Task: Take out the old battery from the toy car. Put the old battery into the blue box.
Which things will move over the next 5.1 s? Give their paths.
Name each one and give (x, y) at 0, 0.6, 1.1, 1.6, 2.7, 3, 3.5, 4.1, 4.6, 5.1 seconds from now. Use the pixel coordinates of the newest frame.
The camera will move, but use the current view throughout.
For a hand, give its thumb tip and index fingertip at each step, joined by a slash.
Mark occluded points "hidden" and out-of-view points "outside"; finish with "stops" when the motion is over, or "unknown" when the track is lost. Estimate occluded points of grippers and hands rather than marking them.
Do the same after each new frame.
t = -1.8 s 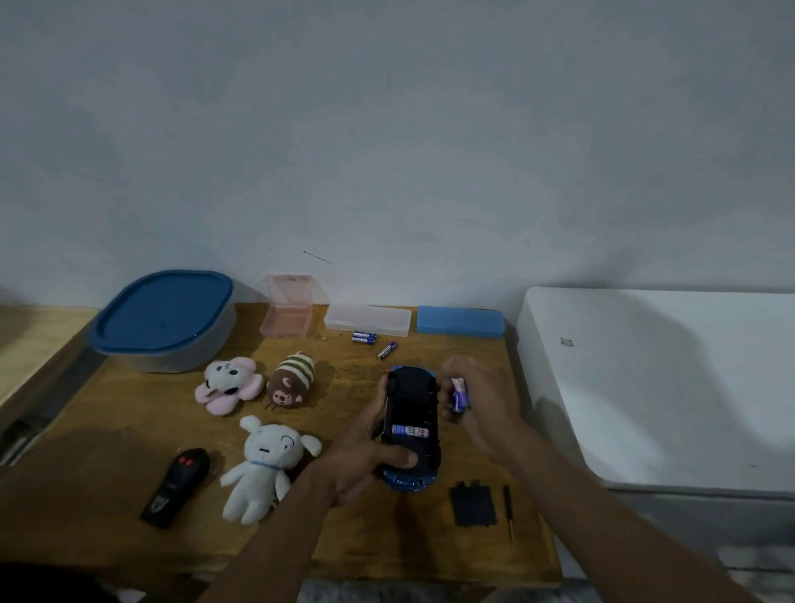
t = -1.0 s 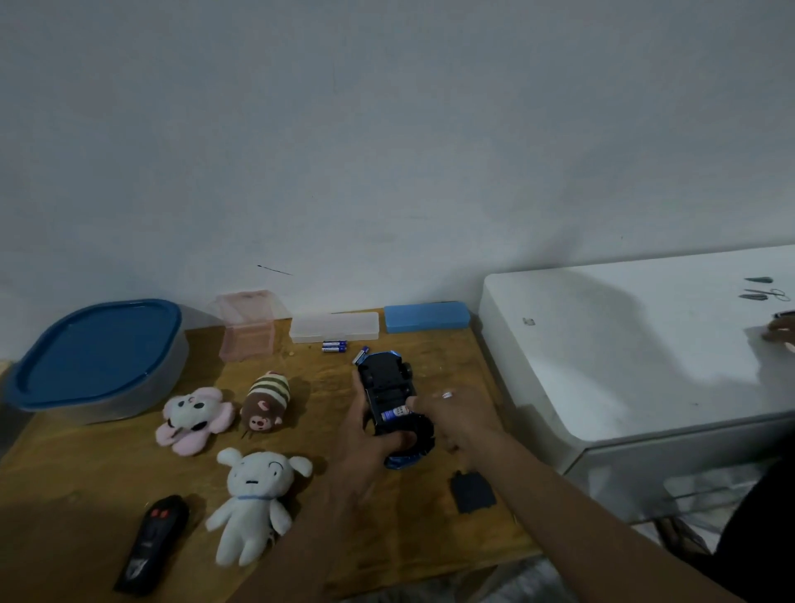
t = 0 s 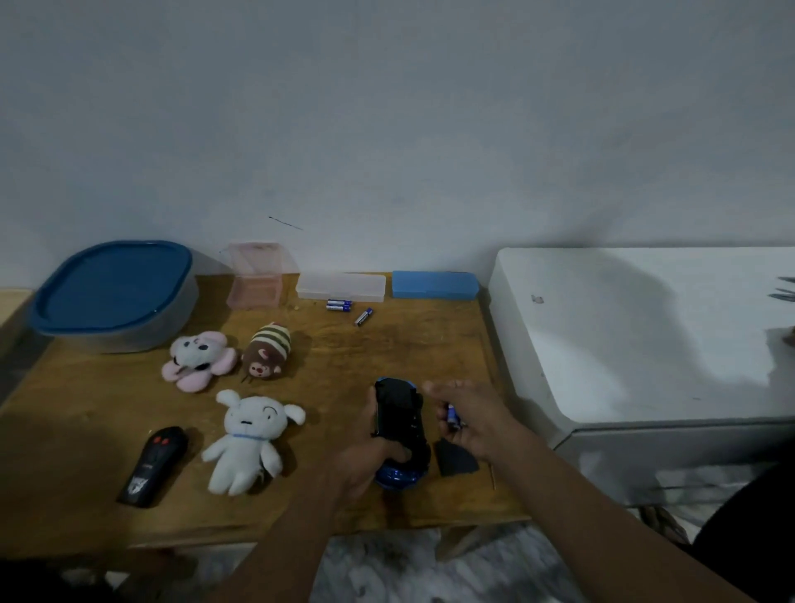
blue and black toy car: (400, 431) (384, 429) (379, 435) stops
pair of blue and white old batteries: (453, 419) (503, 435) (506, 371) (488, 314) (480, 303) (480, 303) (478, 304) hidden hidden (440, 285)
blue and white old battery: (450, 410) hidden hidden hidden hidden hidden hidden hidden hidden (431, 274)
left hand: (412, 464)/(389, 394) (403, 458)/(386, 417) (407, 371)/(382, 332) (430, 306)/(416, 277) (424, 287)/(431, 266) (425, 284)/(434, 266) (431, 274)/(431, 271) (432, 258)/(435, 256) (426, 253)/(429, 256) (423, 265)/(431, 260)
right hand: (421, 387)/(437, 391) (465, 412)/(469, 411) (478, 372)/(481, 372) (466, 306)/(476, 305) (464, 294)/(467, 296) (465, 292)/(469, 295) (464, 293)/(470, 294) (433, 285)/(437, 275) (424, 286)/(424, 273) (453, 275)/(460, 261)

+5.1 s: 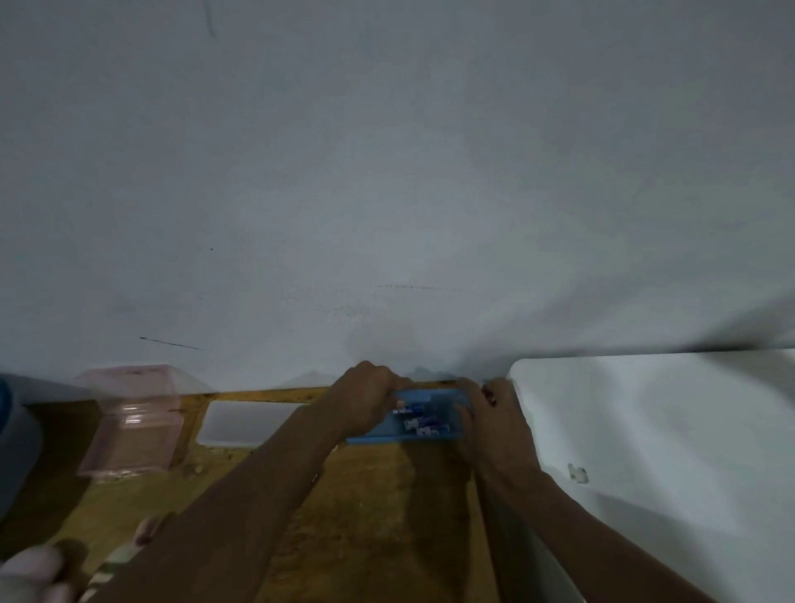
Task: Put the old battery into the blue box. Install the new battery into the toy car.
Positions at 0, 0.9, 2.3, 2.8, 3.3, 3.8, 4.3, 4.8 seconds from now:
blue and black toy car: outside outside outside outside outside (294, 586) (267, 525) (254, 448)
left hand: (399, 398)/(411, 382) (375, 432)/(377, 411) outside outside outside outside outside/(190, 531) (204, 523)/(162, 427)
right hand: (446, 413)/(456, 383) (462, 431)/(463, 426) outside outside outside outside (273, 541)/(262, 544) (256, 510)/(244, 462)

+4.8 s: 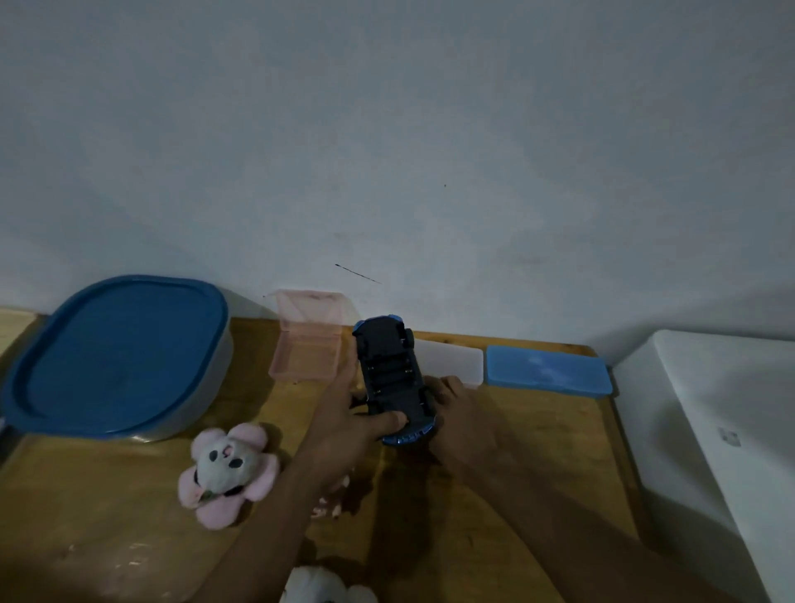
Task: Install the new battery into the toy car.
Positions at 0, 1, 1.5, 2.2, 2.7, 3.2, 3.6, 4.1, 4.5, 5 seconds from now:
blue and black toy car: (394, 379) (398, 380) (417, 411) (427, 473) (434, 455) (430, 464) (412, 463) (421, 476) (422, 473) (427, 470)
dark blue new battery: hidden hidden (473, 426) (495, 445) (450, 420) (421, 426) (405, 425) (411, 427) (415, 439) (421, 435)
dark blue new battery: hidden hidden (499, 450) (525, 484) (508, 426) hidden hidden hidden hidden (495, 435)
dark blue new battery: hidden hidden (506, 474) (540, 508) hidden hidden hidden hidden hidden hidden
left hand: (402, 419)/(361, 339) (405, 420)/(365, 340) (423, 457)/(387, 362) (435, 525)/(390, 410) (443, 503)/(394, 390) (437, 511)/(388, 400) (420, 514)/(371, 403) (418, 532)/(402, 436) (424, 526)/(403, 432) (432, 524)/(395, 413)
right hand: (421, 423)/(408, 383) (420, 423)/(419, 387) (489, 415)/(477, 406) (508, 457)/(488, 460) (475, 428)/(465, 425) (431, 419)/(446, 425) (422, 416)/(427, 438) (416, 430)/(455, 448) (460, 424)/(457, 447) (479, 430)/(473, 439)

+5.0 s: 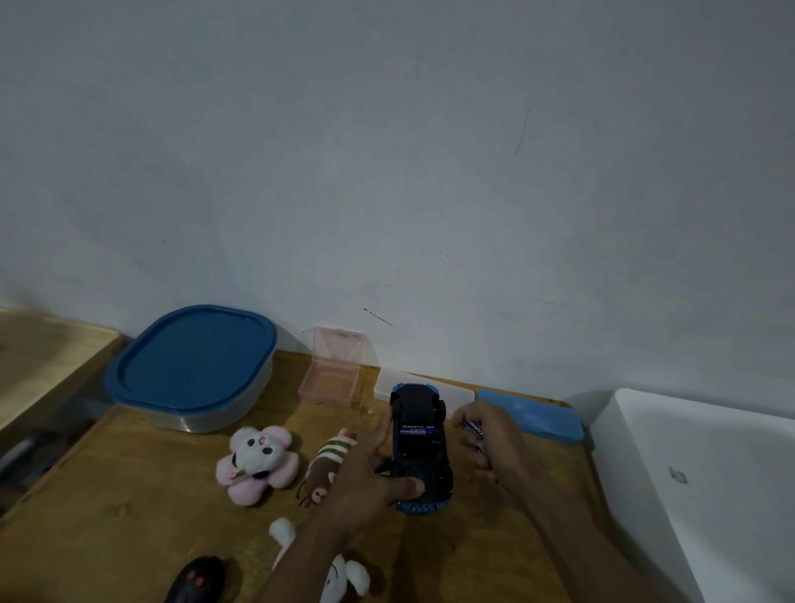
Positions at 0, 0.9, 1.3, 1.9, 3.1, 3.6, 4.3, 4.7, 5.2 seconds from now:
blue and black toy car: (420, 449) (416, 442) (415, 442) (414, 441) (408, 448) (413, 450) (407, 439) (409, 441) (409, 430)
dark blue new battery: (417, 430) (412, 424) (410, 423) hidden hidden hidden hidden hidden (405, 412)
dark blue new battery: (473, 429) (441, 414) (433, 421) hidden hidden hidden hidden hidden (408, 423)
left hand: (420, 492)/(399, 405) (416, 483)/(398, 404) (417, 482)/(391, 401) (419, 482)/(393, 397) (422, 492)/(391, 406) (413, 490)/(407, 418) (414, 477)/(392, 406) (419, 475)/(394, 403) (417, 467)/(391, 396)
right hand: (460, 418)/(455, 424) (437, 414)/(438, 412) (416, 429)/(431, 401) (405, 425)/(385, 410) (398, 434)/(383, 426) (404, 434)/(391, 426) (395, 423)/(385, 418) (402, 435)/(388, 421) (426, 409)/(426, 377)

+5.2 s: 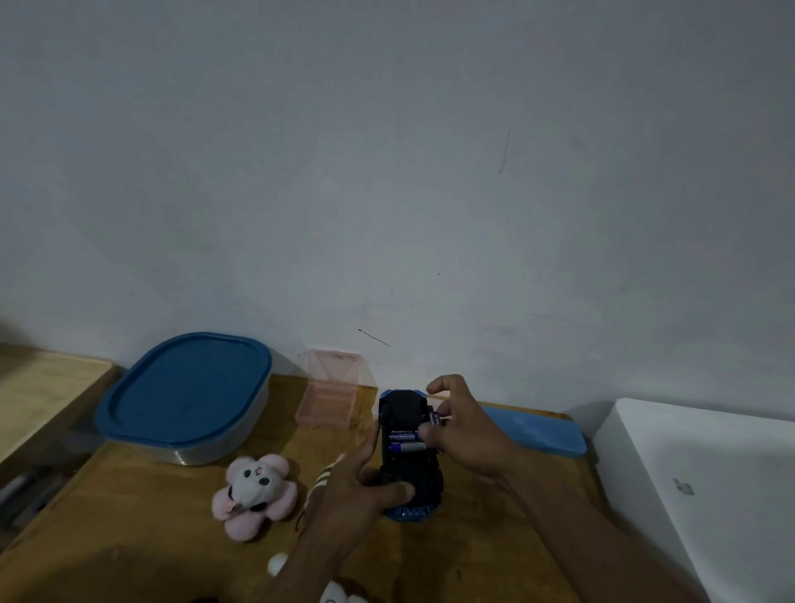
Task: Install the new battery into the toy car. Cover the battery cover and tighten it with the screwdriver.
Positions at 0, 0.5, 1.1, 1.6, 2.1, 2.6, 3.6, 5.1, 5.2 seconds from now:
blue and black toy car: (409, 454) (408, 451) (408, 448) (404, 439) (399, 430) (407, 440) (437, 501) outside outside
dark blue new battery: (404, 435) (404, 432) (403, 429) (399, 420) (394, 413) (403, 424) (434, 479) outside outside
dark blue new battery: (407, 446) (408, 443) (404, 440) (399, 431) (395, 425) (405, 435) (434, 493) outside outside
dark blue new battery: (435, 419) (415, 422) (418, 419) (402, 439) (395, 436) (403, 448) (433, 507) outside outside
left hand: (419, 492)/(389, 418) (413, 489)/(385, 415) (415, 487)/(388, 413) (408, 478)/(381, 406) (401, 475)/(381, 405) (411, 485)/(399, 409) (445, 535)/(425, 444) outside outside
right hand: (425, 431)/(424, 397) (409, 409)/(416, 420) (412, 418)/(417, 404) (409, 423)/(417, 430) (410, 438)/(424, 416) (414, 445)/(434, 420) (461, 484)/(464, 451) outside outside

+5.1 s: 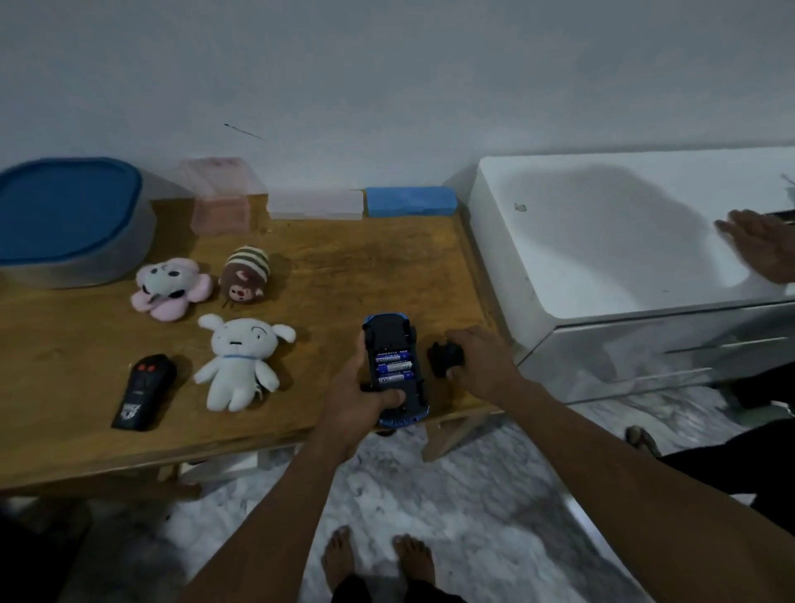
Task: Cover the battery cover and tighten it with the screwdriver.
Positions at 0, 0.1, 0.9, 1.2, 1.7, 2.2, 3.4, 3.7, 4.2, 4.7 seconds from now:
blue and black toy car: (395, 369) (395, 372) (391, 366) (385, 344) (372, 318) (385, 287) (407, 321) (415, 337) (423, 362) (422, 316)
dark blue new battery: (393, 356) (392, 358) (388, 353) (382, 329) hidden hidden hidden hidden hidden hidden
dark blue new battery: (394, 367) (394, 369) (389, 363) (383, 340) hidden hidden hidden hidden hidden hidden
dark blue new battery: (395, 377) (395, 379) (391, 375) (384, 350) hidden hidden hidden hidden hidden hidden
black battery cover: (445, 358) (444, 359) (443, 338) (417, 312) (370, 309) (384, 279) (407, 314) (417, 333) (426, 358) (427, 310)
small black screwdriver: hidden hidden (476, 366) (476, 366) (476, 366) (476, 366) (476, 366) (476, 366) (480, 345) (463, 247)
left hand: (401, 397)/(375, 326) (401, 399)/(374, 330) (397, 398)/(379, 323) (388, 376)/(359, 299) (370, 348)/(346, 273) (385, 316)/(355, 246) (406, 330)/(379, 279) (415, 348)/(387, 297) (422, 372)/(392, 324) (420, 322)/(394, 273)
right hand: (447, 375)/(446, 335) (449, 377)/(438, 336) (458, 331)/(444, 319) (430, 300)/(414, 286) (385, 296)/(368, 282) (394, 269)/(380, 251) (419, 301)/(423, 287) (474, 325)/(471, 326) (485, 350)/(489, 361) (463, 250)/(466, 219)

